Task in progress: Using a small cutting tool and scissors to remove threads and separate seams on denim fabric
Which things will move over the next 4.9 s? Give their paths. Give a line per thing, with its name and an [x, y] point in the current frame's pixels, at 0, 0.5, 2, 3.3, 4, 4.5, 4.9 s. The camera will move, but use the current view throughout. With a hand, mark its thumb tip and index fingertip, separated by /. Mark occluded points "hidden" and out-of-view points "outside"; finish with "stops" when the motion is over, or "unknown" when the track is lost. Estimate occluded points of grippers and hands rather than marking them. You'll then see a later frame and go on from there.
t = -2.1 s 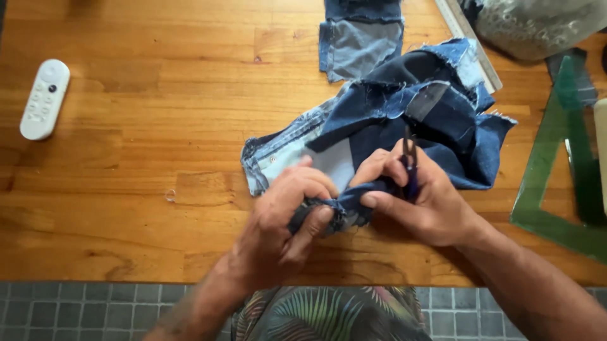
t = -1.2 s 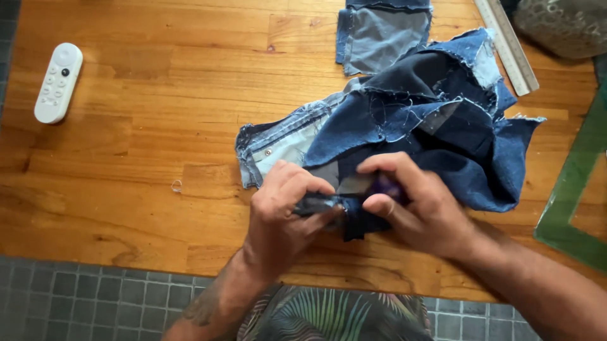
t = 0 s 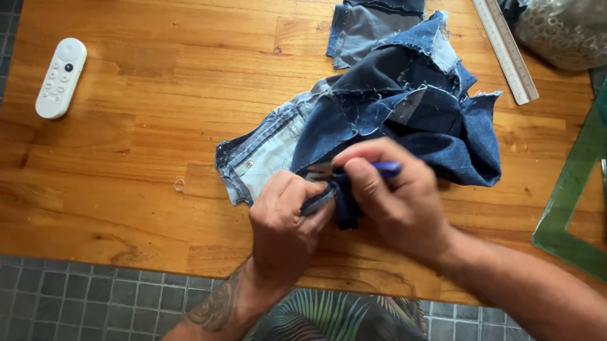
patchwork denim garment: [370, 123] [373, 120] [360, 130] [353, 130] [356, 127] [350, 126] [348, 128]
blue-handled thread snips: [351, 170] [380, 159] [392, 241] [399, 242] [389, 221] [416, 221] [395, 243]
left hand: [332, 187]/[321, 194] [332, 203]/[331, 192] [313, 212]/[328, 216] [300, 219]/[329, 218] [306, 223]/[319, 222] [300, 225]/[325, 218] [315, 224]/[326, 223]
right hand: [352, 166]/[341, 166] [395, 151]/[374, 152] [393, 264]/[375, 236] [377, 253]/[365, 229] [370, 238]/[389, 238] [415, 251]/[401, 188] [403, 259]/[377, 240]

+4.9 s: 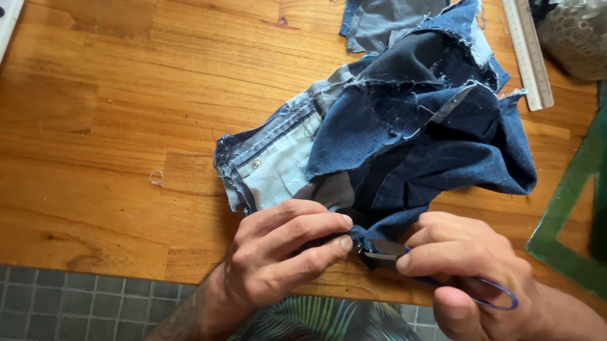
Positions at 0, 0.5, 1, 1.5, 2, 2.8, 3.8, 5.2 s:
patchwork denim garment: [381, 133] [378, 134] [378, 135] [379, 134] [381, 134] [381, 133] [390, 133] [397, 149]
blue-handled thread snips: [432, 272] [433, 274] [431, 273] [430, 271] [428, 275] [473, 295] [439, 257] [394, 279]
left hand: [338, 246]/[347, 242] [339, 249]/[350, 244] [343, 253]/[350, 245] [345, 253]/[352, 249] [344, 254]/[353, 249] [339, 253]/[352, 244] [342, 249]/[352, 242] [324, 249]/[309, 209]
right hand: [446, 296]/[405, 263] [436, 297]/[413, 268] [428, 296]/[413, 274] [427, 294]/[409, 270] [423, 297]/[405, 275] [436, 271]/[427, 267] [416, 251]/[406, 254] [386, 293]/[372, 270]

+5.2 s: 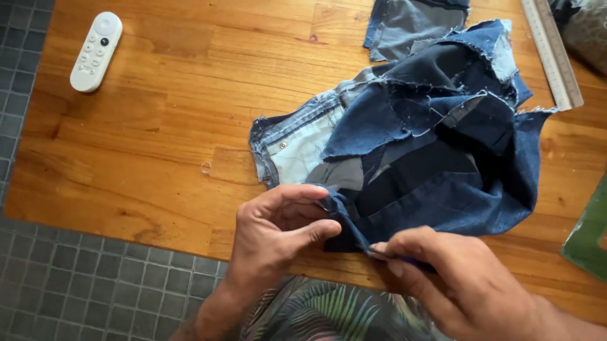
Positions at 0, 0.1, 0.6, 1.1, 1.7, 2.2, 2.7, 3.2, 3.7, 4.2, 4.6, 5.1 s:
blue-handled thread snips: [406, 260] [395, 247] [377, 200] [378, 196] [378, 197] [381, 202] [381, 201] [384, 198] [382, 202] [405, 251] [382, 302] [387, 289]
left hand: [341, 230]/[328, 196] [345, 229]/[337, 194] [339, 232]/[340, 194] [339, 231]/[339, 194] [339, 234]/[342, 197] [335, 239]/[341, 198] [334, 241]/[341, 197] [333, 243]/[342, 198] [334, 242]/[343, 198] [331, 238]/[339, 191] [335, 205]/[324, 197] [346, 234]/[345, 189]
right hand: [398, 271]/[386, 252] [390, 259]/[380, 241] [375, 213]/[360, 183] [393, 198]/[362, 183] [381, 199]/[353, 187] [387, 206]/[356, 190] [388, 200]/[353, 192] [389, 202]/[358, 189] [385, 198]/[353, 195] [357, 265]/[366, 217] [361, 273]/[354, 254] [363, 262]/[355, 245]

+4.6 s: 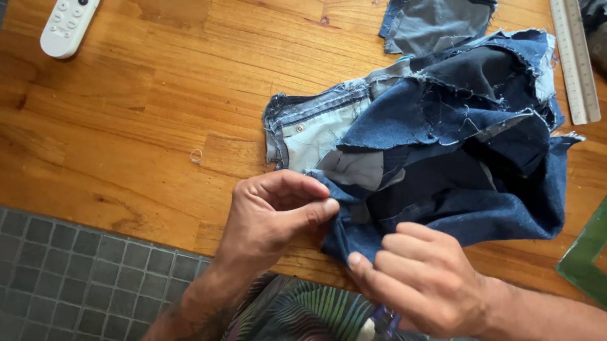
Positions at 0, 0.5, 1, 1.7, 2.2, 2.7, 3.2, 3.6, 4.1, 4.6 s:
blue-handled thread snips: [384, 318] [389, 304] [385, 204] [382, 204] [378, 212] [389, 211] [385, 212] [387, 212] [392, 209] [387, 212]
left hand: [337, 206]/[326, 197] [348, 240]/[350, 191] [338, 245]/[350, 190] [340, 244]/[353, 192] [337, 252]/[354, 195] [336, 253]/[353, 193] [336, 259]/[358, 200] [332, 265]/[358, 199] stops
right hand: [363, 285]/[356, 263] [365, 273]/[357, 252] [386, 214]/[375, 178] [370, 211]/[359, 185] [367, 216]/[349, 196] [380, 214]/[366, 192] [388, 207]/[356, 199] [393, 213]/[357, 200] [407, 196]/[360, 200] [388, 210]/[360, 201]

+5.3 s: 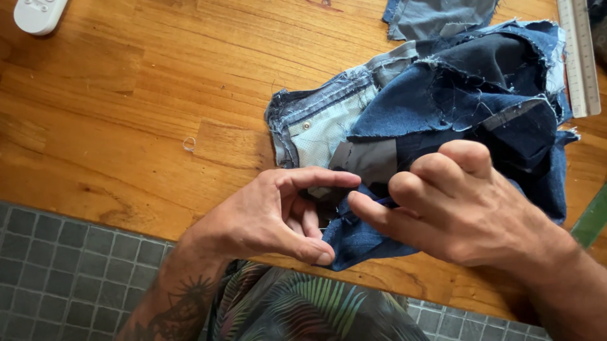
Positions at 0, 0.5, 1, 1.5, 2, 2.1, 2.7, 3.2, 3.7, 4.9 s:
blue-handled thread snips: [385, 202] [395, 200] [385, 203] [396, 198] [377, 204] [379, 204] [390, 199] [386, 195] [393, 245] [407, 202]
left hand: [331, 261]/[359, 187] [329, 266]/[359, 180] [329, 265]/[358, 181] [329, 272]/[358, 180] [328, 270]/[359, 180] [329, 271]/[358, 180] [328, 273]/[358, 179] [324, 279]/[358, 172] [315, 201]/[304, 160] [347, 236]/[355, 183]
right hand: [389, 194]/[358, 192] [405, 194]/[365, 191] [388, 192]/[360, 194] [405, 194]/[365, 191] [377, 202]/[352, 196] [380, 208]/[356, 196] [396, 192]/[359, 191] [385, 205]/[375, 169] [367, 246]/[371, 224] [403, 215]/[389, 183]

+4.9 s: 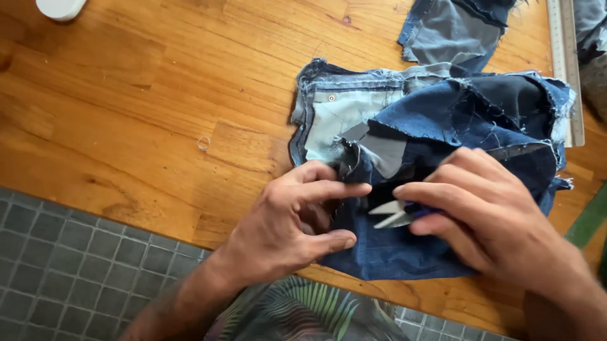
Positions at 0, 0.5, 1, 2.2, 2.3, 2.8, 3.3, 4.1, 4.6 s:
blue-handled thread snips: [417, 211] [394, 210] [395, 209] [392, 214] [392, 218] [396, 218] [406, 218] [409, 218] [404, 220]
left hand: [357, 242]/[367, 190] [358, 271]/[380, 206] [358, 271]/[378, 210] [357, 277]/[382, 205] [356, 277]/[381, 207] [357, 275]/[380, 204] [354, 278]/[381, 206] stops
right hand: [414, 223]/[400, 193] [401, 218]/[391, 190] [411, 209]/[379, 194] [424, 213]/[390, 193] [416, 217]/[383, 196] [405, 217]/[379, 197] [420, 214]/[387, 195] [421, 212]/[393, 200] [415, 219]/[384, 201]

